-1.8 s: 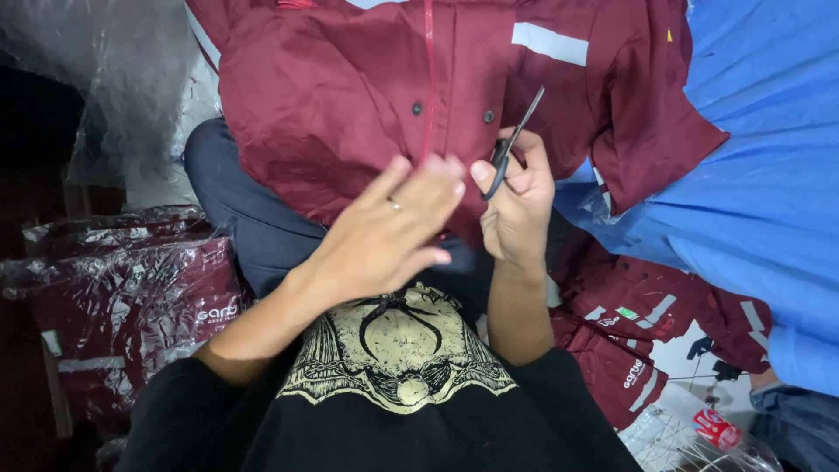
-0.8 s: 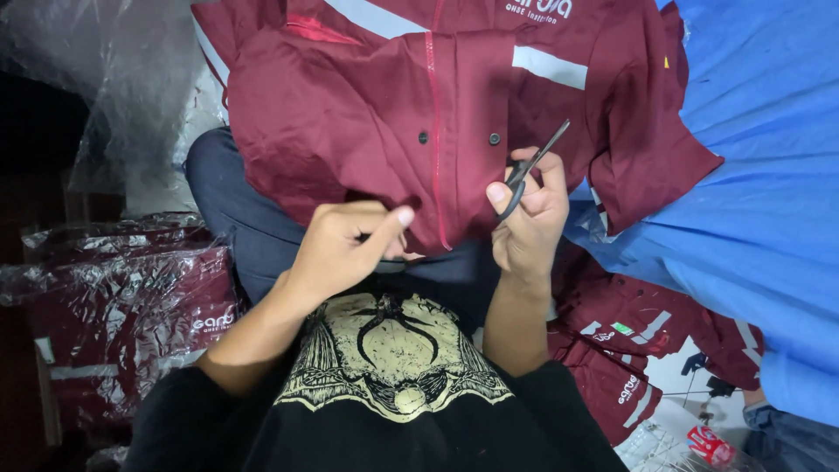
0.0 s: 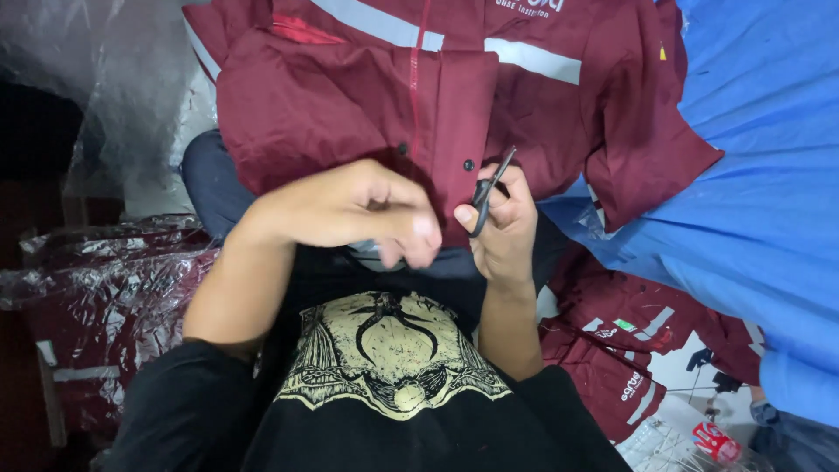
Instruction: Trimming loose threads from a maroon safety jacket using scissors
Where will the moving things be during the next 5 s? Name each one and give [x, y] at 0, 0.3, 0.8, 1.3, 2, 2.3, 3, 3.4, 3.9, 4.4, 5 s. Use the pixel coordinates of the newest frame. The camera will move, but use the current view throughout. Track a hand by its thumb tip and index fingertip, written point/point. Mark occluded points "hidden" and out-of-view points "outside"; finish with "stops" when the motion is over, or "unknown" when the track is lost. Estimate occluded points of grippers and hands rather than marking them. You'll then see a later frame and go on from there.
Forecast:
maroon safety jacket with red zipper: [452, 98] [459, 93] [452, 97] [451, 95] [450, 98] [449, 100] [443, 101] [441, 99] [428, 101] [428, 100] [436, 98]
small black-handled scissors: [489, 190] [506, 177] [499, 153] [446, 214] [477, 185] [471, 225] [480, 186] [459, 230] [468, 215] [457, 206] [462, 181]
left hand: [427, 217]/[442, 205] [440, 158]/[457, 149] [410, 227]/[398, 207] [376, 180]/[377, 183] [406, 204]/[376, 239] [412, 197]/[400, 223] [390, 208]/[380, 241] [384, 193]/[378, 222] [339, 204]/[323, 175] [375, 280]/[386, 238] [399, 350]/[400, 323]
right hand: [458, 208]/[485, 179] [471, 198]/[497, 171] [460, 175]/[490, 142] [416, 237]/[448, 189] [446, 209]/[472, 176] [434, 237]/[464, 199] [440, 204]/[470, 166] [429, 248]/[454, 200] [422, 236]/[454, 190] [415, 229]/[445, 187] [423, 203]/[453, 167]

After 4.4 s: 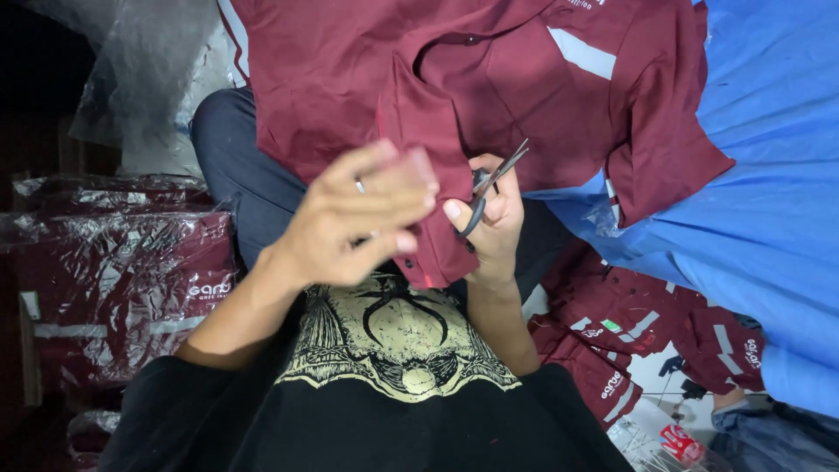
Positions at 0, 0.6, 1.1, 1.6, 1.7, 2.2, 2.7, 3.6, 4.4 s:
maroon safety jacket with red zipper: [472, 76] [483, 73] [482, 71] [484, 81] [485, 82] [478, 86] [495, 74] [495, 93] [505, 84]
small black-handled scissors: [488, 185] [497, 160] [510, 172] [500, 261] [496, 265] [486, 282] [555, 150] [518, 160] [489, 235]
left hand: [415, 246]/[429, 205] [440, 315]/[434, 291] [434, 291]/[404, 300] [408, 129]/[418, 129] [419, 119]/[433, 109] [473, 203]/[464, 205] [440, 147]/[457, 105] [454, 10]/outside [424, 172]/[438, 176]
right hand: [444, 204]/[476, 166] [457, 179]/[488, 146] [475, 189]/[502, 160] [488, 276]/[505, 245] [488, 281]/[500, 250] [487, 302]/[483, 271] [519, 160]/[564, 133] [491, 170]/[525, 157] [477, 253]/[467, 215]

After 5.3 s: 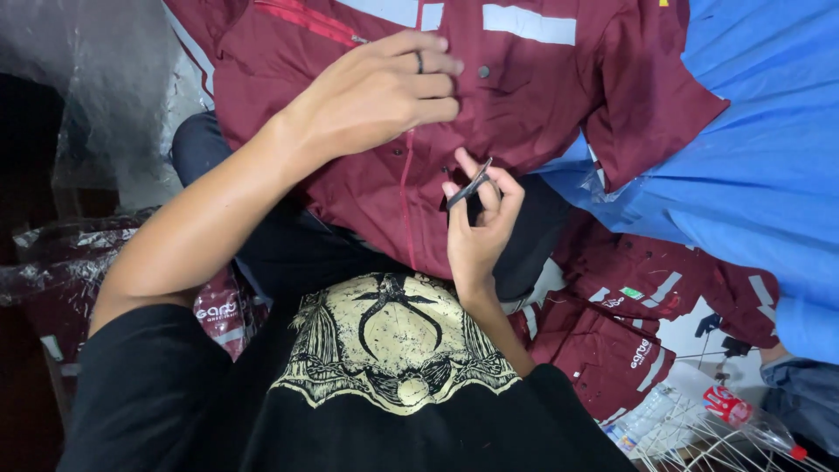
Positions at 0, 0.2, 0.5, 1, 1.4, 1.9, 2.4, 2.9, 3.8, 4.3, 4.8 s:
maroon safety jacket with red zipper: [452, 72] [446, 77] [424, 90] [448, 83] [451, 82] [457, 78] [457, 78] [465, 81] stops
small black-handled scissors: [471, 186] [446, 172] [356, 187] [525, 120] [525, 126] [506, 215] [488, 182] [486, 189] [473, 194] [480, 190] [483, 176]
left hand: [444, 95]/[436, 109] [401, 95]/[406, 120] [220, 142]/[261, 169] [457, 71]/[463, 90] [472, 80]/[464, 90] [431, 137]/[450, 135] [464, 104]/[478, 116] [463, 117]/[472, 119] [466, 108]/[464, 131] [477, 114]/[474, 116] [476, 101]/[476, 108]
right hand: [449, 188]/[482, 180] [422, 178]/[461, 156] [332, 208]/[367, 153] [494, 130]/[538, 114] [497, 138]/[539, 121] [480, 239]/[503, 203] [477, 197]/[508, 179] [484, 202]/[504, 184] [474, 202]/[485, 187] [479, 201]/[491, 185] [486, 187]/[495, 172]

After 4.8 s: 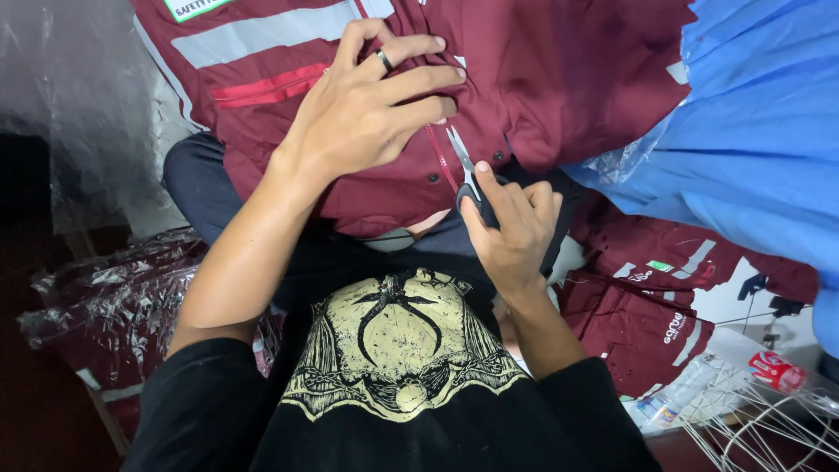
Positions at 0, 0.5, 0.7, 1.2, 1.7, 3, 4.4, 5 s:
maroon safety jacket with red zipper: [433, 75] [438, 71] [438, 70] [426, 77] [400, 83] stops
small black-handled scissors: [468, 174] [469, 173] [473, 165] [500, 137] [466, 175] [427, 243] [433, 224] [438, 223]
left hand: [442, 101]/[445, 107] [450, 106]/[445, 107] [434, 116]/[449, 101] [418, 132]/[418, 111] [392, 202]/[387, 187] [380, 195]/[383, 205] [375, 193]/[380, 209] [374, 192]/[373, 176]
right hand: [474, 184]/[480, 169] [471, 184]/[480, 166] [476, 179]/[484, 160] [475, 136]/[511, 125] [411, 207]/[447, 174] [457, 273]/[410, 237] [446, 249]/[414, 227] [450, 249]/[423, 228]

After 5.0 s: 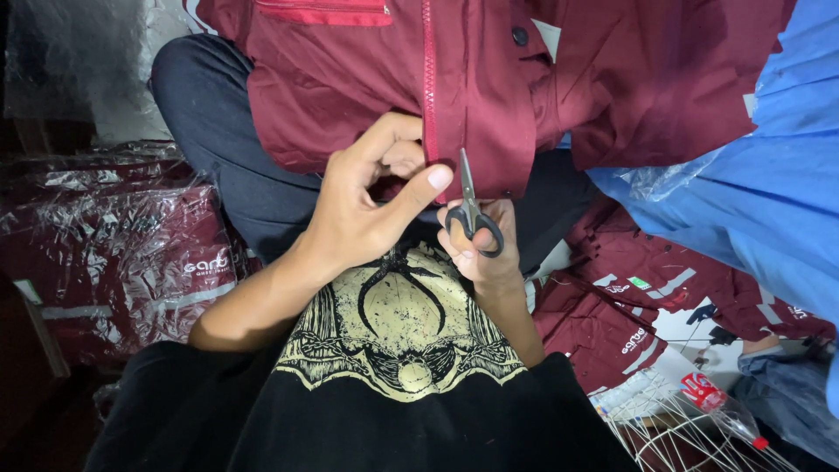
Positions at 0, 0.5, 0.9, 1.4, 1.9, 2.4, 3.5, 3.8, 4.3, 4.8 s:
left hand: [444, 168]/[446, 149] [437, 145]/[447, 152] [438, 151]/[445, 160] [429, 151]/[438, 160] [430, 154]/[437, 164] [429, 154]/[435, 166] [432, 154]/[437, 167] [433, 154]/[439, 169] stops
right hand: [479, 238]/[451, 208] [472, 241]/[441, 205] [466, 238]/[444, 204] [469, 252]/[439, 213] [467, 245]/[437, 211] [462, 250]/[447, 201] stops

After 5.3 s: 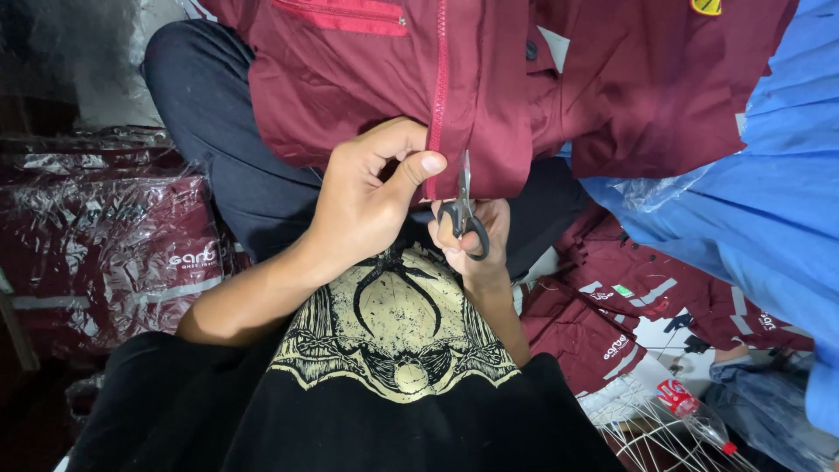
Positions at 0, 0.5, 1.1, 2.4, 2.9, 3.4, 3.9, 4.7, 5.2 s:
left hand: [447, 152]/[450, 170] [447, 153]/[451, 171] [446, 153]/[450, 170] [442, 156]/[447, 170] [442, 136]/[434, 157] [443, 142]/[431, 170] [447, 143]/[437, 170] [446, 146]/[440, 170] [448, 144]/[433, 171]
right hand: [467, 242]/[453, 196] [469, 244]/[452, 199] [466, 240]/[449, 192] [451, 239]/[481, 227] [451, 241]/[448, 224] [449, 241]/[479, 230] [452, 244]/[467, 224] [449, 243]/[482, 232] [450, 244]/[479, 234]

